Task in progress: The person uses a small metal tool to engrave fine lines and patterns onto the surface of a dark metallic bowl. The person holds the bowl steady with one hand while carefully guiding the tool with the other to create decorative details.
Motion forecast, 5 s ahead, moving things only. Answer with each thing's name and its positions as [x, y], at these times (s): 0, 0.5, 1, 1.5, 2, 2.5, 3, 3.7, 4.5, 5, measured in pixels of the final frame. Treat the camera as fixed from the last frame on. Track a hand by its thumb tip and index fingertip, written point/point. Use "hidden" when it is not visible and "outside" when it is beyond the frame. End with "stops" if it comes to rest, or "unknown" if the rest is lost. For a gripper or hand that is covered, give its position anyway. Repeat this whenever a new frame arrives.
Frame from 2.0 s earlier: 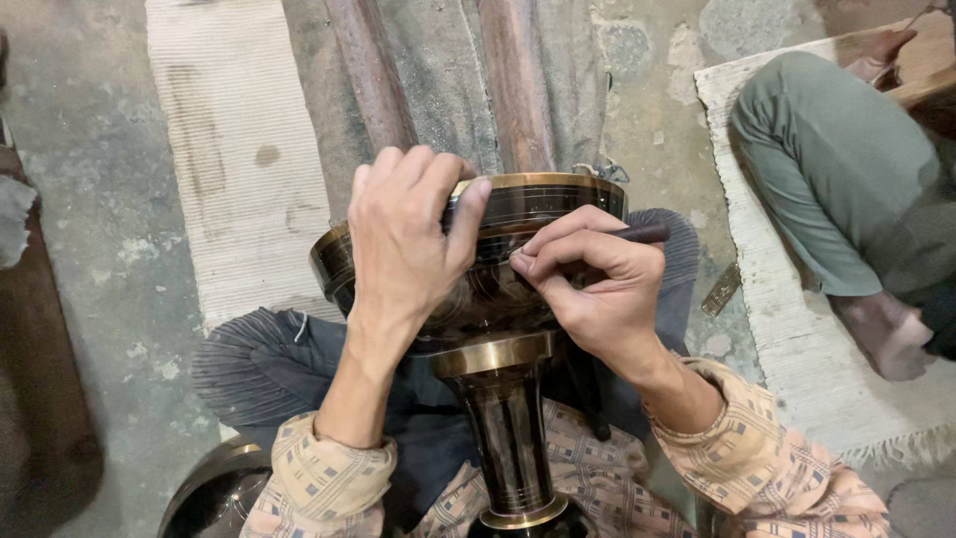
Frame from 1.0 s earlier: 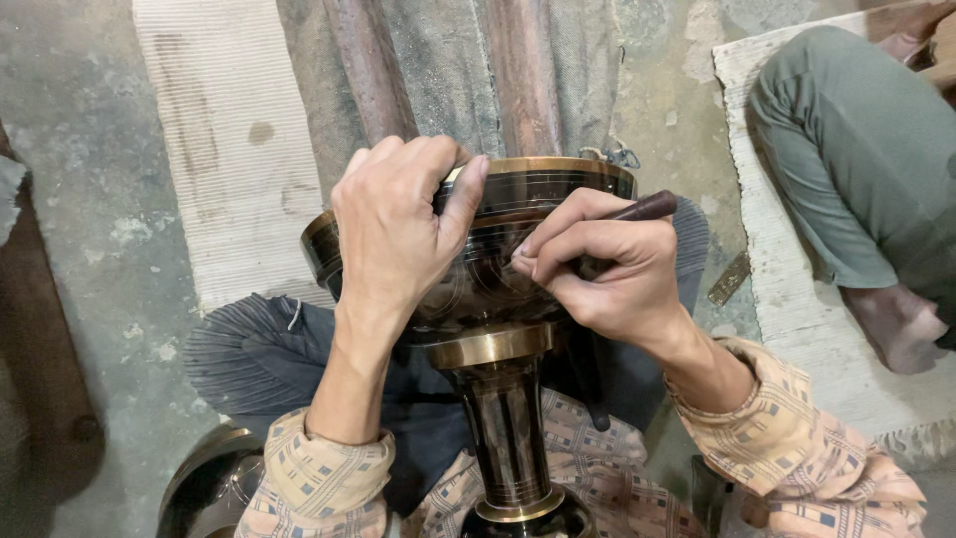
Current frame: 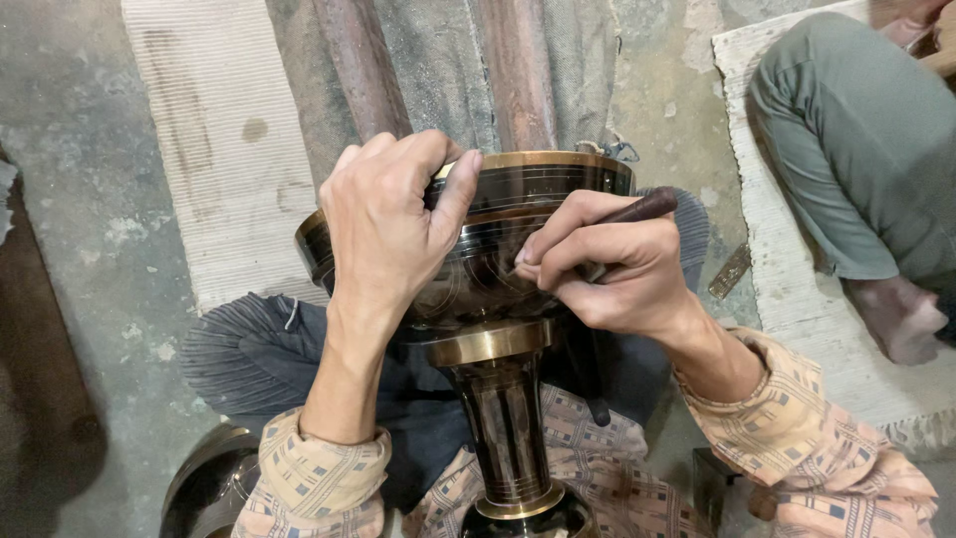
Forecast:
dark-handled engraving tool: [602, 227] [608, 234] [615, 239] [632, 263] [634, 265] [633, 268] [634, 275] [627, 285] [617, 298] [609, 305]
right hand: [537, 266]/[544, 277] [550, 276]/[555, 285] [555, 283]/[560, 290] [578, 251]/[594, 269] [574, 250]/[589, 264] [573, 251]/[587, 268] [571, 256]/[584, 273] [569, 265]/[585, 285] [555, 279]/[571, 300] [547, 286]/[562, 307]

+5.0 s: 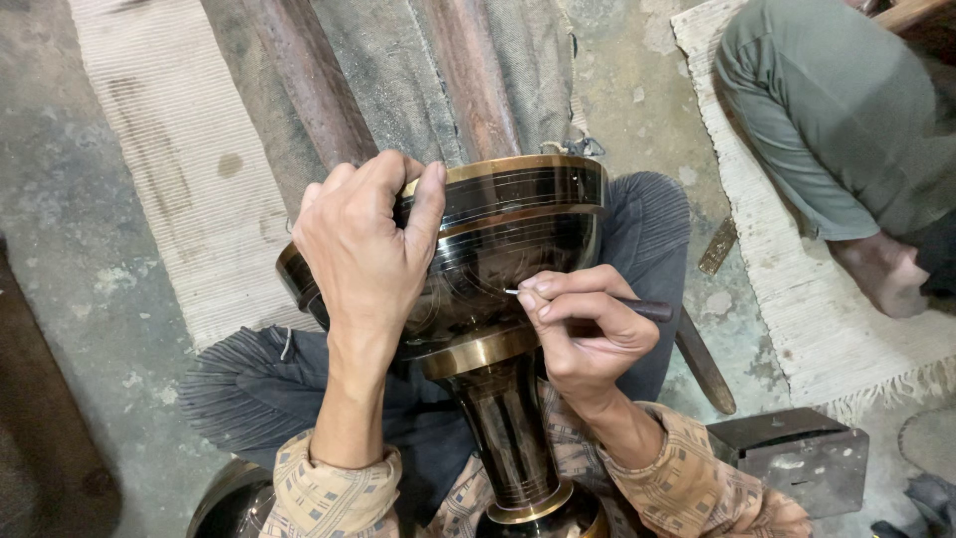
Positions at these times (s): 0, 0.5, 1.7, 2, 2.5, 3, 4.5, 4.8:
black brass-rimmed pedestal bowl: [463, 294] [464, 295] [464, 302] [455, 309] [442, 314] [434, 316] [444, 314] [448, 312]
dark-handled engraving tool: [589, 302] [586, 303] [635, 191] [640, 187] [553, 253] [539, 253] [548, 244] [551, 247]
left hand: [438, 164]/[412, 190] [439, 167]/[410, 193] [282, 235]/[302, 260] [385, 211]/[352, 207] [412, 169]/[380, 208] [410, 169]/[376, 213] stops
right hand: [526, 290]/[543, 309] [523, 289]/[540, 311] [565, 211]/[584, 173] [569, 203]/[589, 165] [492, 265]/[494, 232] [477, 262]/[476, 252] [490, 273]/[502, 293] [506, 276]/[508, 297]

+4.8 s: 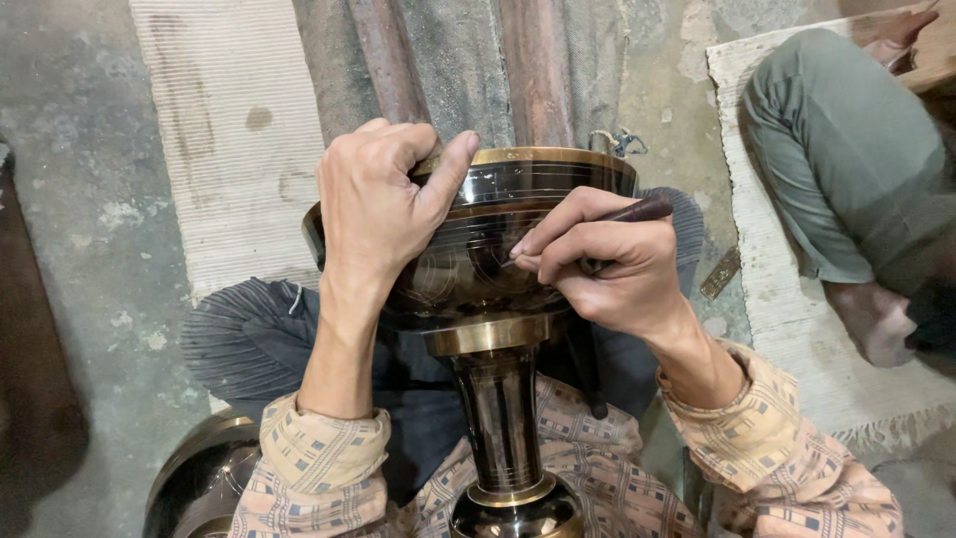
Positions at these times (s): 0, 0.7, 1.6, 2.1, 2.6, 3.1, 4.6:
black brass-rimmed pedestal bowl: [480, 281] [479, 280] [485, 280] [486, 278] [498, 274] stops
dark-handled engraving tool: [593, 230] [595, 234] [605, 249] [609, 254] [636, 263] [634, 263] [631, 276]
right hand: [542, 254]/[545, 272] [538, 259]/[545, 275] [557, 279]/[561, 290] [560, 280]/[569, 291] [585, 250]/[598, 267] [585, 246]/[594, 265] [578, 258]/[592, 280]

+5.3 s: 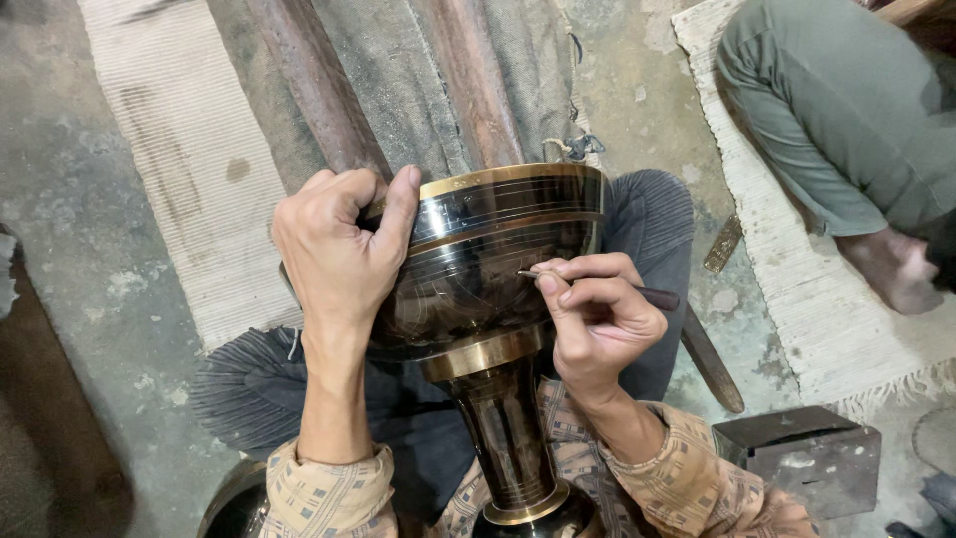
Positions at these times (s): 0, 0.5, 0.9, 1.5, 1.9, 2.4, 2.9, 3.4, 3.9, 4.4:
black brass-rimmed pedestal bowl: [463, 297] [463, 297] [462, 297] [461, 295] [460, 295] [460, 295] [457, 301] [447, 309] [441, 314] [434, 313]
dark-handled engraving tool: [599, 287] [598, 293] [594, 297] [589, 302] [585, 308] [576, 318] [588, 287] [554, 237] [549, 236] [544, 242]
right hand: [546, 275]/[560, 298] [546, 279]/[561, 305] [541, 283]/[556, 309] [536, 287]/[550, 313] [530, 296]/[543, 319] [518, 305]/[535, 332] [529, 292]/[548, 304] [482, 260]/[486, 243] [469, 261]/[473, 256] [468, 258]/[484, 273]

